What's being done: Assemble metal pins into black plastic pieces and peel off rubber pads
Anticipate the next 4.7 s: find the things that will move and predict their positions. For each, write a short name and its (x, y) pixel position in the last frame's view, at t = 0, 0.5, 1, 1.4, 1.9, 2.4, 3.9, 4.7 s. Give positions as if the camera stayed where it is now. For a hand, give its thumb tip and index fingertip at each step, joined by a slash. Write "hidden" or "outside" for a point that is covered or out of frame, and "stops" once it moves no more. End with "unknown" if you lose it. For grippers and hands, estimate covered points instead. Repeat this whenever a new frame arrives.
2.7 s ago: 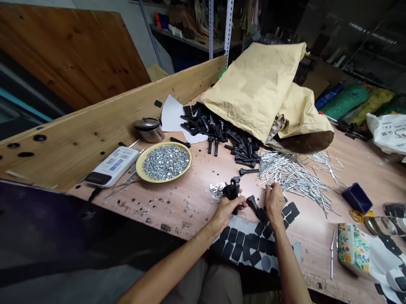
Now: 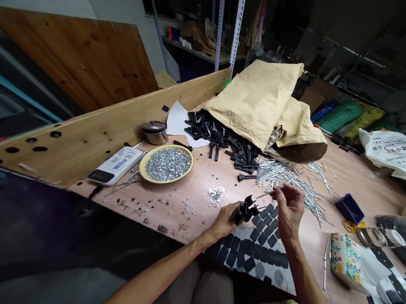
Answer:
bunch of black plastic pieces: (246, 210) (251, 218) (248, 205) (243, 196) (251, 199) (251, 200) (253, 203) (249, 201)
metal pin: (263, 196) (262, 206) hidden hidden hidden hidden hidden hidden
metal pin: hidden hidden hidden (283, 187) (266, 201) (263, 198) hidden hidden
left hand: (248, 218)/(250, 213) (249, 221)/(257, 217) (250, 214)/(253, 206) (250, 206)/(250, 199) (254, 211)/(259, 198) (252, 209)/(255, 200) (248, 210)/(254, 205) (245, 206)/(250, 203)
right hand: (277, 190)/(284, 188) (265, 207)/(266, 204) (269, 193)/(267, 194) (286, 184)/(287, 182) (274, 200)/(275, 201) (269, 205)/(268, 201) (268, 196)/(273, 197) (273, 196)/(277, 198)

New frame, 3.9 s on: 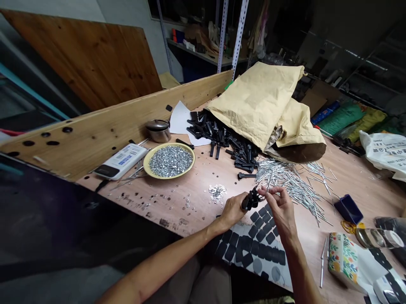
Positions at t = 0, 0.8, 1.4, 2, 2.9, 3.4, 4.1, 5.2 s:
left hand: (246, 206)/(252, 202) (243, 202)/(248, 199) (245, 205)/(251, 202) (251, 208)/(254, 205) (251, 210)/(255, 203) (255, 210)/(258, 202) (261, 202)/(258, 200) (261, 196)/(260, 193)
right hand: (265, 191)/(270, 192) (270, 192)/(274, 193) (254, 199)/(254, 198) (289, 196)/(286, 196) (266, 203)/(258, 198) (266, 201)/(268, 180) (264, 199)/(257, 194) (260, 203)/(265, 194)

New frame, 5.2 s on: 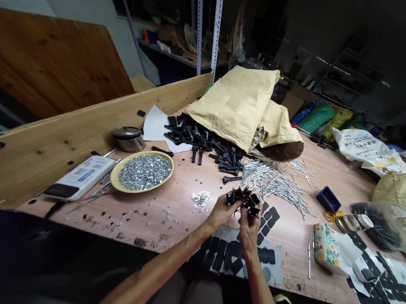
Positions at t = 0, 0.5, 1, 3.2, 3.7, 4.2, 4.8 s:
bunch of black plastic pieces: (243, 201) (240, 193) (232, 184) stops
black plastic piece with metal pin: hidden hidden hidden hidden hidden (214, 233) (201, 260)
left hand: (246, 195)/(245, 192) (247, 196)/(243, 198) (241, 183)/(236, 186) unknown
right hand: (246, 202)/(251, 193) (254, 201)/(255, 199) (233, 185)/(234, 181) unknown

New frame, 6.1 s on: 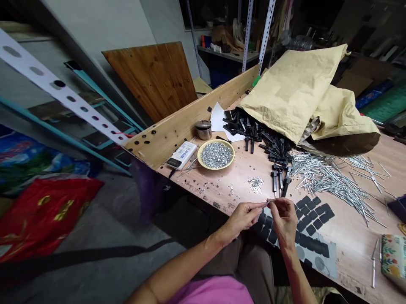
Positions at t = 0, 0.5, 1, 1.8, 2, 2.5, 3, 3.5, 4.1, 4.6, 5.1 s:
black plastic piece with metal pin: (257, 209) (263, 212) (266, 221) (272, 220) (275, 220) (278, 214) (308, 226) (312, 231) (319, 224) hidden hidden
black plastic piece with metal pin: hidden hidden hidden hidden hidden hidden hidden hidden hidden (279, 188) (268, 196)
left hand: (266, 208)/(268, 204) (268, 215)/(271, 208) (269, 225)/(274, 220) (270, 223)/(280, 219) (271, 225)/(281, 217) (284, 214)/(280, 211) (303, 223)/(298, 215) (264, 211)/(261, 200) (272, 207)/(273, 199) (289, 195)/(286, 191) (272, 190)/(270, 197)
right hand: (272, 203)/(275, 201) (273, 210)/(270, 208) (278, 219)/(273, 220) (281, 219)/(279, 223) (283, 217)/(281, 224) (287, 220)/(280, 220) (309, 224)/(303, 225) (313, 221)/(308, 225) (313, 219)/(311, 225) (347, 284)/(345, 291) (298, 218)/(292, 217)

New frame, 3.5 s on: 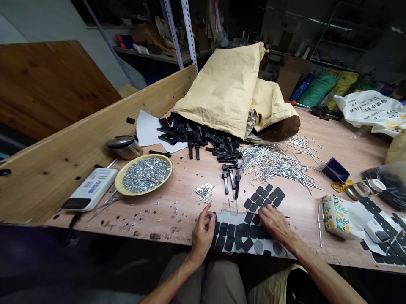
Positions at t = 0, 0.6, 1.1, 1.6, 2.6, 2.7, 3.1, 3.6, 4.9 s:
black plastic piece with metal pin: (268, 215) (272, 205) hidden hidden hidden hidden hidden hidden hidden
black plastic piece with metal pin: hidden hidden (230, 185) (201, 202) (184, 227) (186, 229) (199, 220) (205, 218) (221, 220)
left hand: (213, 216)/(211, 204) (221, 208)/(223, 199) (241, 188)/(238, 185) (202, 193)/(207, 201) (198, 201)/(202, 205) (202, 202)/(208, 205) (210, 204)/(220, 202) (213, 207)/(223, 202) (226, 219)/(233, 211)
right hand: (266, 205)/(265, 211) (266, 204)/(267, 209) (299, 251)/(299, 258) (245, 210)/(243, 210) (211, 189)/(216, 189) (210, 192)/(218, 190) (215, 198)/(224, 195) (222, 202)/(226, 199) (232, 217)/(224, 215)

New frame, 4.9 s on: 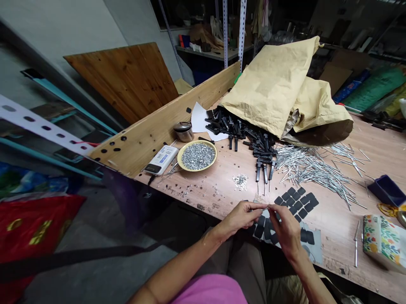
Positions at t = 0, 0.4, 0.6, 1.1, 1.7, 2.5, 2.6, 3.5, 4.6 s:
black plastic piece with metal pin: (260, 211) (261, 218) (263, 220) (267, 223) (270, 231) (310, 228) (320, 216) (310, 217) hidden
left hand: (267, 211)/(269, 206) (269, 219)/(272, 218) (269, 220)/(273, 222) (273, 223)/(279, 225) (284, 208)/(283, 209) (241, 209)/(240, 200) (241, 209)/(240, 199) (242, 208)/(241, 198) (245, 206)/(250, 198)
right hand: (271, 211)/(264, 208) (273, 215)/(269, 215) (274, 218)/(273, 221) (277, 219)/(275, 227) (274, 215)/(267, 214) (302, 212)/(296, 214) (308, 209)/(300, 210) (302, 206)/(297, 210) (274, 182)/(274, 187)

